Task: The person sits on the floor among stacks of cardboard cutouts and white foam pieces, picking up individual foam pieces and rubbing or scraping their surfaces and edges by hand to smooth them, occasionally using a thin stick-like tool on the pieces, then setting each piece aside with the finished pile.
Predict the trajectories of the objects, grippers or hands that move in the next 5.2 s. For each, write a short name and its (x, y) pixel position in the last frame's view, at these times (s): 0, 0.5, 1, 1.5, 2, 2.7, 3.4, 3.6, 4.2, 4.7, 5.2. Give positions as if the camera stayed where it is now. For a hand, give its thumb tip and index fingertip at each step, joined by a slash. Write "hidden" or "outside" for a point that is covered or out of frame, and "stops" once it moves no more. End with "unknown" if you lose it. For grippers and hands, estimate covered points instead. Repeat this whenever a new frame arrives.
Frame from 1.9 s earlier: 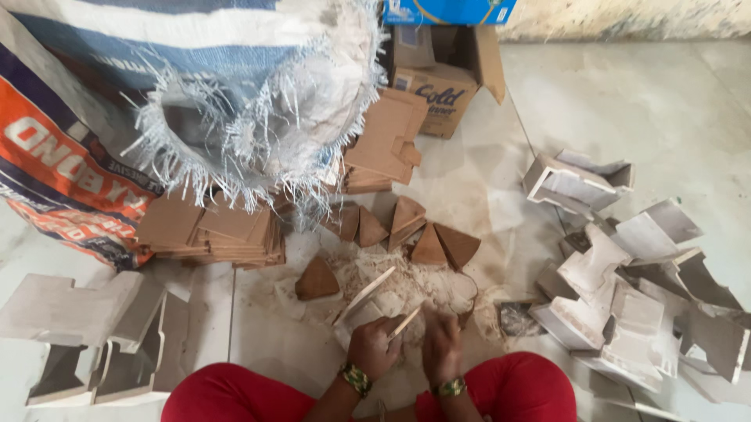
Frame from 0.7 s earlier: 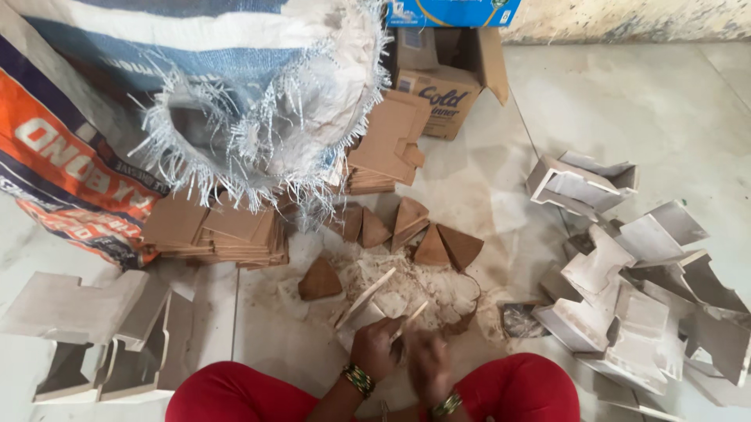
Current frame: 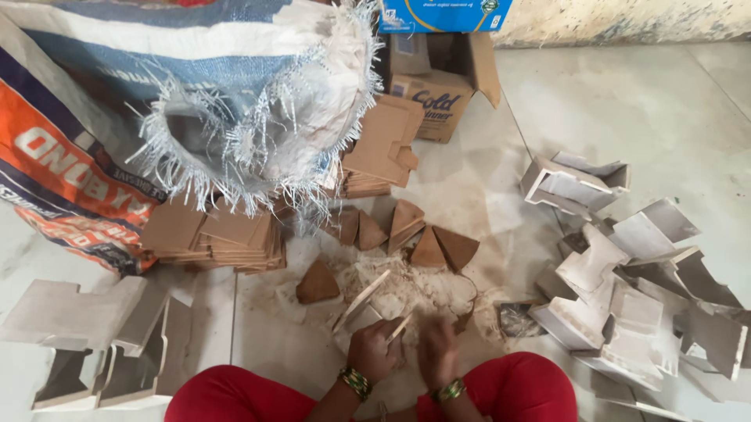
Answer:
white foam U-shaped holder: (372, 316) (375, 316) (377, 314) (380, 314) (380, 315) (378, 312) (380, 311) (388, 318) (381, 332) (402, 341) (400, 344)
thin dark scraping tool: hidden (443, 315) (419, 337) (416, 342) (437, 334) (411, 348) (457, 325) (430, 339) (426, 334) (422, 331) (413, 325)
left hand: (398, 336)/(404, 319) (398, 338)/(403, 319) (403, 335)/(407, 318) (405, 337)/(409, 319) (401, 338)/(409, 322) (402, 338)/(407, 321) (402, 333)/(409, 320) (411, 346)/(414, 332) (387, 309)/(381, 294) (393, 330)/(407, 302) (399, 327)/(403, 305)
right hand: (419, 331)/(413, 321) (439, 309)/(436, 291) (415, 341)/(411, 316) (412, 347)/(408, 322) (429, 333)/(427, 309) (406, 357)/(401, 326) (456, 317)/(460, 297) (434, 331)/(427, 319) (413, 351)/(400, 341) (426, 335)/(418, 323) (422, 332)/(409, 317)

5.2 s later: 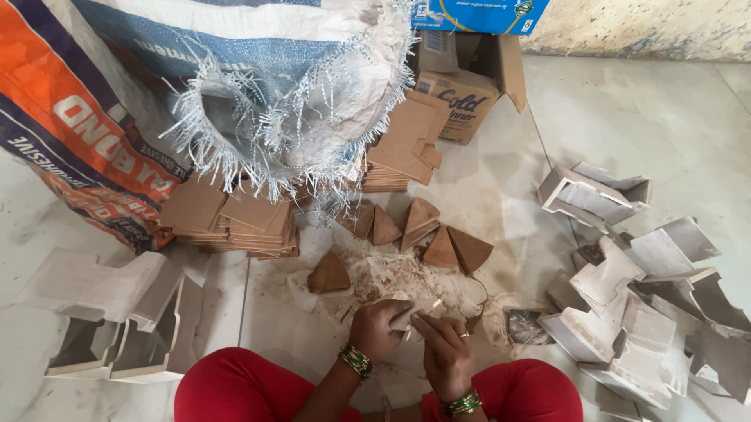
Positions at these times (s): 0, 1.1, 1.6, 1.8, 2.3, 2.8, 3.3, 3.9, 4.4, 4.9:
thin dark scraping tool: (420, 324) (428, 294) hidden hidden hidden hidden (434, 291) hidden hidden hidden
right hand: (429, 331)/(417, 315) (435, 307)/(420, 295) (438, 308)/(421, 296) (440, 312)/(417, 303) (443, 307)/(421, 296) (431, 320)/(414, 306) (443, 314)/(428, 297) (441, 308)/(415, 299) (442, 319)/(423, 301) (435, 327)/(413, 308)

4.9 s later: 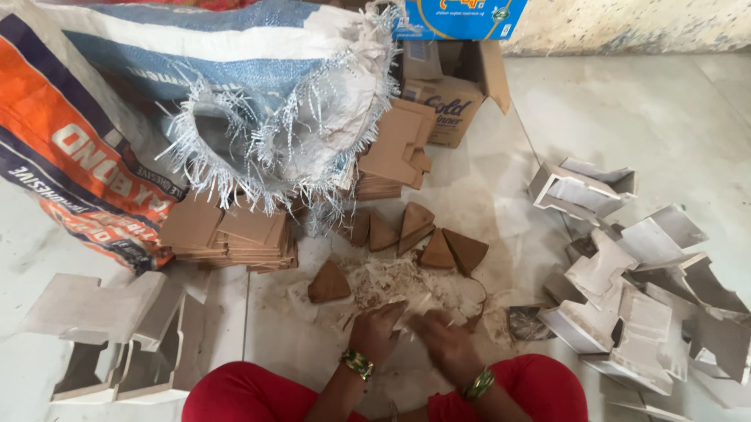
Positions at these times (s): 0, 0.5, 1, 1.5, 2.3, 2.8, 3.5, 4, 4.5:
white foam U-shaped holder: (411, 341) (418, 343) (422, 335) (418, 336) (427, 332) (388, 313) (370, 308) stops
thin dark scraping tool: hidden hidden (467, 284) (448, 319) (448, 304) (433, 316) (427, 324) (425, 316) (422, 309)
left hand: (397, 325)/(407, 300) (403, 331)/(411, 302) (405, 331)/(406, 298) (418, 328)/(405, 281) (434, 369)/(405, 291) (414, 333)/(425, 314) (399, 325)/(409, 311) (393, 329)/(408, 309) (386, 332)/(405, 309)
right hand: (437, 329)/(414, 312) (442, 316)/(422, 303) (474, 293)/(460, 278) (448, 326)/(445, 310) (453, 310)/(444, 298) (444, 331)/(434, 310) (435, 331)/(424, 313) (431, 314)/(413, 303) (430, 316)/(413, 302)

